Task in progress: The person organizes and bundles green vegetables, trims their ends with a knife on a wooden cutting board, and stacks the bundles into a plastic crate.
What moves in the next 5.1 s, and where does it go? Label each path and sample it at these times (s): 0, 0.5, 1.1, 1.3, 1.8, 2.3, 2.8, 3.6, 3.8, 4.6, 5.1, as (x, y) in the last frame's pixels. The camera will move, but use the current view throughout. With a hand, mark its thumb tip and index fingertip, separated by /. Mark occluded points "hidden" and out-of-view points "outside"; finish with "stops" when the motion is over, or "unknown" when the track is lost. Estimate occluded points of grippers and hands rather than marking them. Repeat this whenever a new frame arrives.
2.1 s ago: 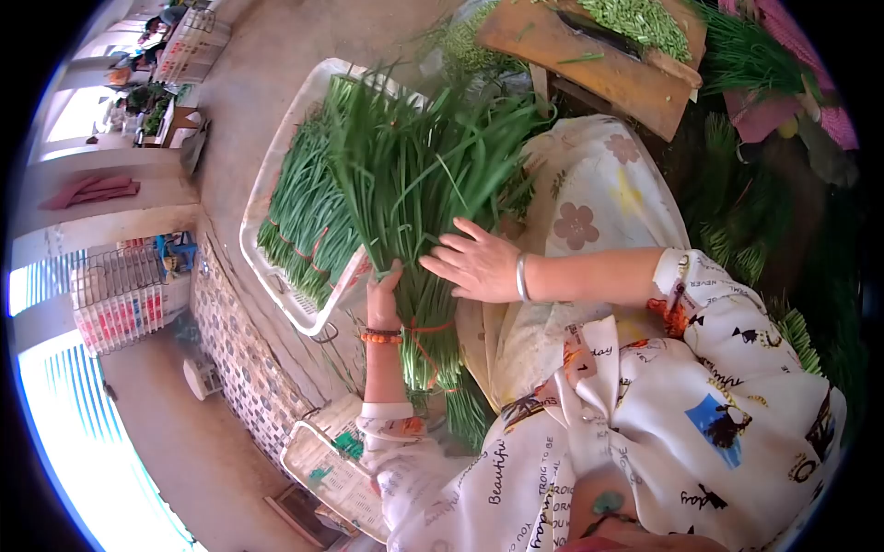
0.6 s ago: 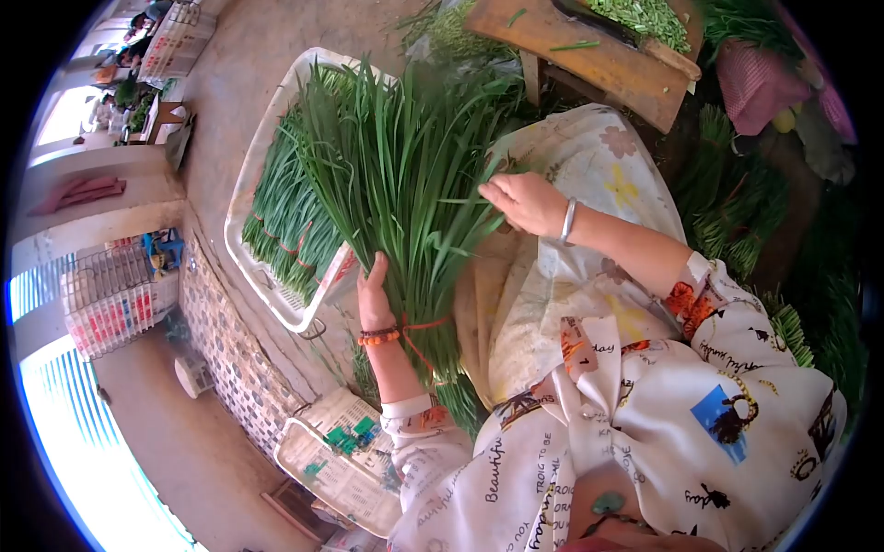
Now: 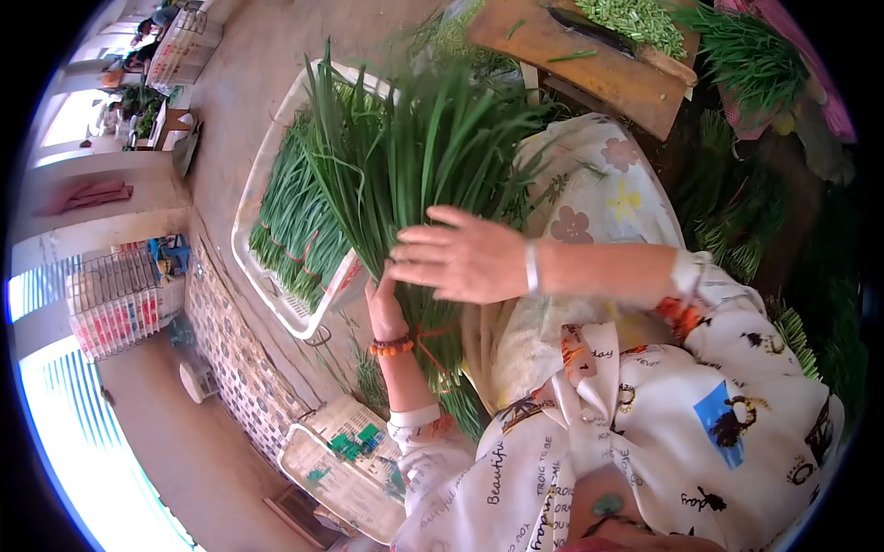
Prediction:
bundle of garlic chives tied with red string: (412, 221) (418, 231) (418, 227) (414, 238) (409, 255) (348, 287) (188, 344) (309, 233) (324, 253) (332, 232) (438, 132)
left hand: (388, 263)/(393, 250) (379, 271)/(387, 255) (389, 265)/(395, 251) (385, 262)/(392, 249) (338, 285)/(343, 275) (366, 330)/(348, 302) (232, 331)/(173, 315) (364, 211)/(344, 180) (381, 223)/(350, 187) (372, 260)/(351, 221) (295, 346)/(287, 331)
right hand: (444, 287)/(404, 258) (470, 290)/(443, 251) (434, 305)/(400, 267) (443, 266)/(419, 224) (448, 329)/(407, 328) (409, 301)/(349, 234) (363, 300)/(296, 222) (371, 192)/(328, 170) (399, 198)/(368, 179) (414, 188)/(378, 173) (645, 84)/(623, 62)

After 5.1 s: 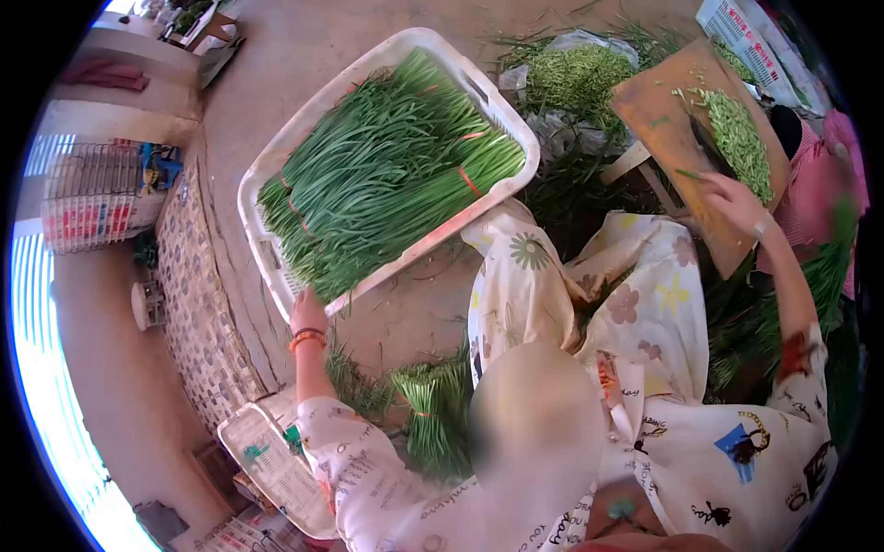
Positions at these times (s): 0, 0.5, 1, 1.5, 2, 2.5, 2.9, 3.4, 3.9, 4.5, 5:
bundle of garlic chives tied with red string: hidden hidden (713, 424) (714, 418) (719, 415) (766, 377) (743, 169) (622, 113) (655, 122) (631, 90) (623, 88)
knife with wooden handle: (717, 160) (717, 160) (717, 160) (717, 160) (717, 160) (717, 160) (717, 160) (695, 157) (719, 181) (701, 160) (709, 153)
left hand: (317, 303)/(309, 285) (553, 171)/(540, 161) (538, 204)/(540, 204) (509, 184)/(510, 184) (501, 192)/(503, 189) (639, 200)/(640, 189) (733, 177)/(729, 160) (617, 92)/(627, 102) (668, 170)/(697, 133) (675, 137)/(670, 102) (676, 135)/(669, 106)
right hand: (712, 199)/(703, 178) (769, 462)/(771, 459) (701, 472)/(705, 471) (712, 420)/(695, 437) (719, 421)/(711, 413) (764, 388)/(759, 378) (764, 240)/(755, 214) (711, 183)/(717, 173) (719, 231)/(729, 226) (706, 214)/(714, 203) (714, 202)/(718, 198)

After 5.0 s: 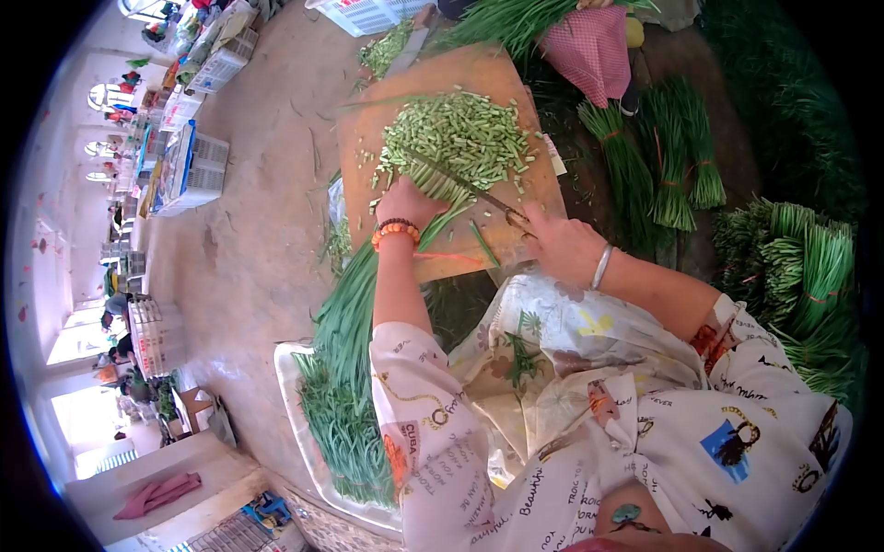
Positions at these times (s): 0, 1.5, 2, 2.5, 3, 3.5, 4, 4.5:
bundle of garlic chives tied with red string: (366, 269) (380, 266) (374, 266) (391, 266) (439, 359) (401, 486) (397, 497) (438, 475)
knife with wooden handle: (477, 190) (453, 197) (482, 206) (478, 169) (495, 169) stops
left hand: (446, 207)/(411, 191) (452, 201)/(423, 189) (453, 206)/(420, 192) (453, 219)/(422, 196) (530, 433)/(539, 403) (403, 498)/(396, 458) (420, 517)/(413, 492) (456, 506)/(455, 480)
right hand: (537, 244)/(537, 223) (472, 208)/(478, 194) (526, 244)/(529, 222) (502, 199)/(502, 183) (488, 306)/(477, 311) (423, 468)/(419, 477) (413, 500)/(408, 499) (440, 478)/(442, 473)

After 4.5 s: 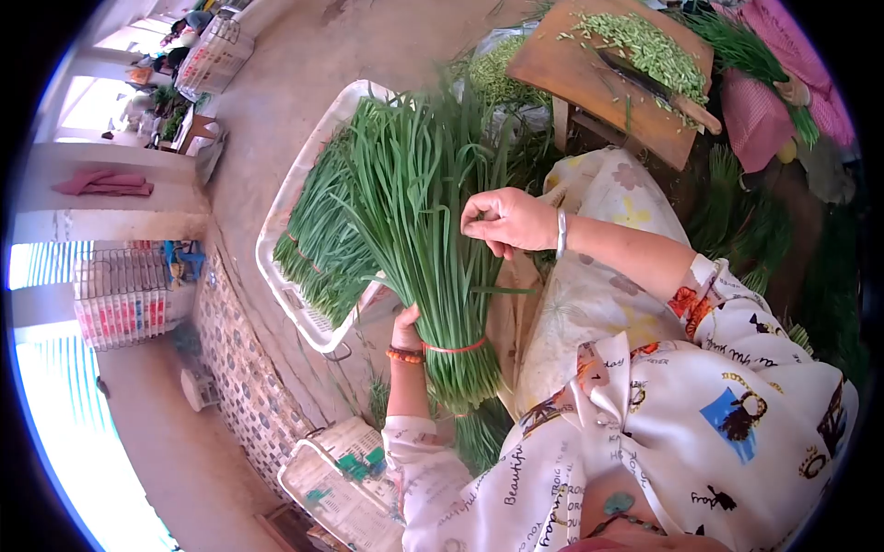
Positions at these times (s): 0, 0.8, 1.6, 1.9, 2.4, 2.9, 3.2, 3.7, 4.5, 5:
bundle of garlic chives tied with red string: (431, 255) (438, 271) (434, 259) (443, 256) (438, 253) (511, 256) (504, 252) (453, 273) (459, 270) (459, 268)
left hand: (414, 308)/(431, 285) (415, 322)/(431, 306) (430, 303)/(432, 287) (431, 297)/(432, 283) (440, 299)/(432, 293) (448, 344)/(422, 307) (461, 301)/(461, 276) (412, 306)/(423, 292) (422, 300)/(428, 287) (425, 300)/(429, 287)
right hand: (469, 225)/(468, 228) (509, 181)/(514, 194) (495, 292)/(483, 289) (477, 291)/(453, 262) (509, 251)/(500, 262) (541, 229)/(523, 236) (559, 216)/(545, 218) (586, 130)/(571, 129) (561, 153)/(558, 146) (523, 195)/(512, 195)

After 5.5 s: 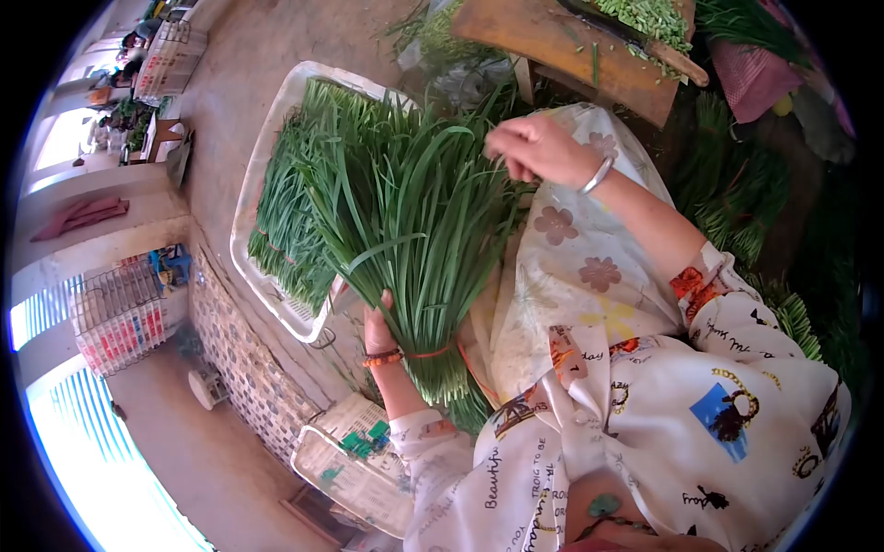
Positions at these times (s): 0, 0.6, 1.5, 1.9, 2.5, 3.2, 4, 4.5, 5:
left hand: (384, 293)/(390, 276) (390, 284)/(393, 276) (390, 272)/(394, 264) (385, 278)/(390, 267) (389, 280)/(391, 269) (389, 278)/(391, 269) (398, 275)/(395, 267) (388, 278)/(392, 270) (400, 277)/(397, 266)
right hand: (491, 137)/(491, 158) (461, 169)/(475, 185) (441, 253)/(432, 243) (447, 310)/(430, 290) (434, 239)/(427, 219) (433, 347)/(435, 338) (408, 261)/(421, 262) (510, 287)/(512, 280) (434, 295)/(426, 284)

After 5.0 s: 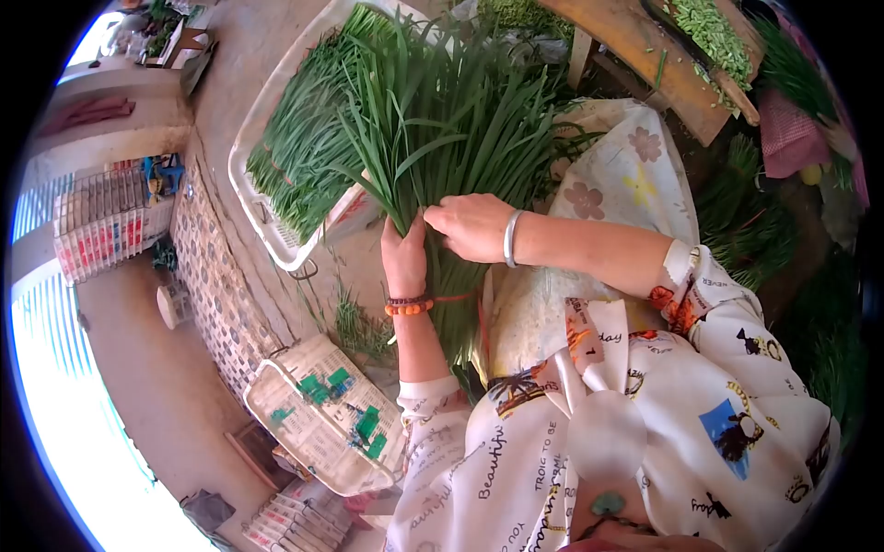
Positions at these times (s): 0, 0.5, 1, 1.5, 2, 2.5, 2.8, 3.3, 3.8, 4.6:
bundle of garlic chives tied with red string: (442, 193) (445, 190) (460, 189) (468, 187) (460, 183) (454, 187) (439, 200) (454, 190) (468, 190) (479, 196)
left hand: (417, 212)/(415, 202) (416, 211)/(415, 201) (444, 215)/(418, 207) (455, 214)/(424, 205) (441, 211)/(419, 203) (424, 223)/(409, 202) (399, 230)/(392, 212) (390, 241)/(371, 220) (469, 254)/(462, 221) (476, 256)/(470, 226)
right hand: (451, 238)/(446, 226) (452, 258)/(456, 253) (466, 84)/(441, 88) (436, 81)/(436, 85) (463, 51)/(457, 66) (485, 240)/(470, 219) (477, 267)/(452, 220) (485, 245)/(462, 224) (522, 257)/(500, 235) (617, 69)/(608, 76)

